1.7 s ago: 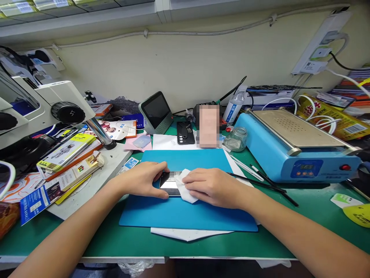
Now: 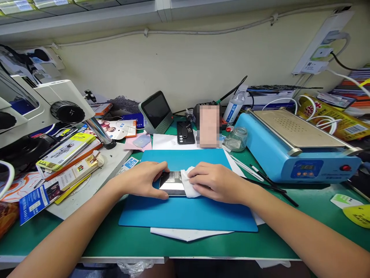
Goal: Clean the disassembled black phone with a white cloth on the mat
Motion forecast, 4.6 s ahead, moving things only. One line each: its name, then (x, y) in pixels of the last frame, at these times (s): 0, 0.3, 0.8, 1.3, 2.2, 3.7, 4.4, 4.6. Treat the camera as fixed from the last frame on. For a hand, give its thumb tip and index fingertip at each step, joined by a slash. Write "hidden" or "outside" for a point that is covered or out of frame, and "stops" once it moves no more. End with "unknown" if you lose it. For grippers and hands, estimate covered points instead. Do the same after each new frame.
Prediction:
white cleaning cloth: (189, 183) (194, 186) (187, 184) (188, 185) (189, 187) (188, 184) (183, 190) (187, 185)
right hand: (193, 189)/(187, 188) (193, 194)/(182, 184) (191, 196)/(188, 192) (191, 197)/(190, 193) (191, 202)/(184, 188) (191, 200)/(186, 189) (190, 207)/(182, 192) (188, 202)/(183, 190)

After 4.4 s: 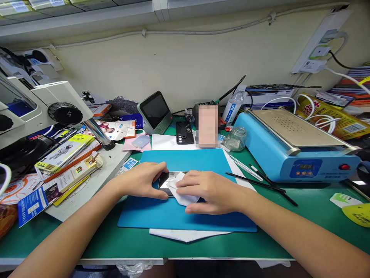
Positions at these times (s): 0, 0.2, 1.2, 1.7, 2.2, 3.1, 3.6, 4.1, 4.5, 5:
white cleaning cloth: (181, 190) (185, 185) (184, 186) (183, 185) (189, 187) (194, 189) (180, 189) (189, 185) (183, 189) (187, 184)
right hand: (188, 207)/(180, 192) (187, 202)/(182, 190) (190, 197)/(184, 189) (190, 197)/(184, 190) (190, 198)/(189, 193) (189, 204)/(185, 186) (189, 205)/(183, 193) (189, 194)/(189, 193) (192, 189)/(181, 190) (191, 188)/(182, 187)

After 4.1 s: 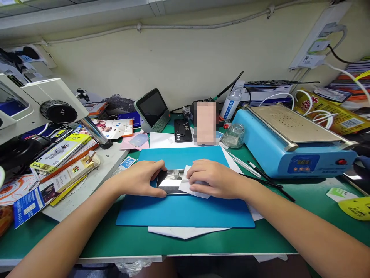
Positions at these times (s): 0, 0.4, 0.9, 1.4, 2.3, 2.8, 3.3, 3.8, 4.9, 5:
right hand: (188, 192)/(188, 191) (190, 187)/(180, 188) (190, 186)/(181, 185) (189, 188)/(184, 187) (191, 191)/(186, 187) (191, 190)/(186, 187) (191, 191)/(186, 187) (191, 188)/(188, 188) (191, 200)/(180, 182) (193, 202)/(178, 179)

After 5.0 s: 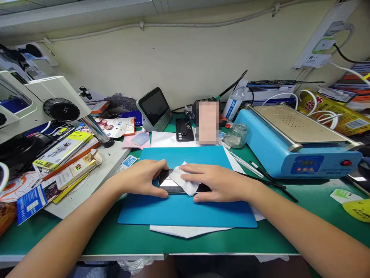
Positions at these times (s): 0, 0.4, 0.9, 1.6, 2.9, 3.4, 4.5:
white cleaning cloth: (183, 179) (182, 179) (182, 179) (179, 182) (199, 184) (191, 188) (192, 189)
right hand: (195, 201)/(180, 178) (194, 198)/(179, 175) (194, 198)/(179, 175) (189, 209)/(175, 183) (190, 195)/(192, 190) (190, 196)/(188, 190) (189, 196)/(187, 190)

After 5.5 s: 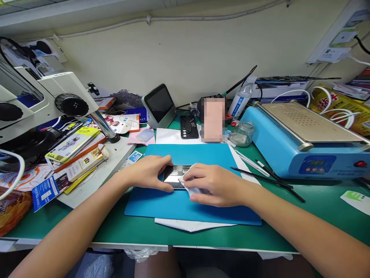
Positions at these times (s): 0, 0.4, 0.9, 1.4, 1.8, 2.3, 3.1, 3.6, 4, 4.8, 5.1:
white cleaning cloth: (193, 188) (190, 178) (192, 184) (196, 179) (197, 179) (184, 179) (184, 181) (194, 173) (194, 178) (195, 170) (193, 178)
right hand: (194, 194)/(190, 188) (193, 191)/(189, 186) (194, 193)/(188, 186) (193, 192)/(181, 174) (192, 198)/(184, 179) (189, 210)/(173, 182) (196, 218)/(173, 179) (202, 194)/(182, 177) (199, 194)/(187, 176) (195, 189)/(184, 172) (195, 199)/(182, 179)

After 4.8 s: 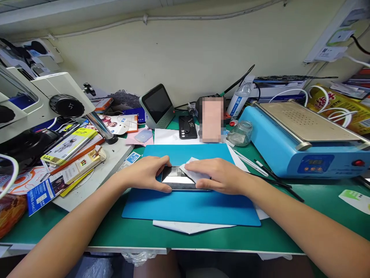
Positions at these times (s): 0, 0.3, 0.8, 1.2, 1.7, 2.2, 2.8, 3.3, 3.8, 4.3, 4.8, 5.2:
white cleaning cloth: (194, 171) (191, 179) (193, 176) (189, 181) (193, 177) (192, 181) (193, 179) (188, 185) (193, 177) (194, 175) (189, 182) (193, 175)
right hand: (194, 190)/(183, 173) (193, 201)/(181, 180) (193, 201)/(180, 181) (194, 208)/(180, 184) (194, 204)/(180, 183) (197, 212)/(182, 189) (196, 212)/(183, 188) (196, 214)/(183, 191) (196, 208)/(184, 187) stops

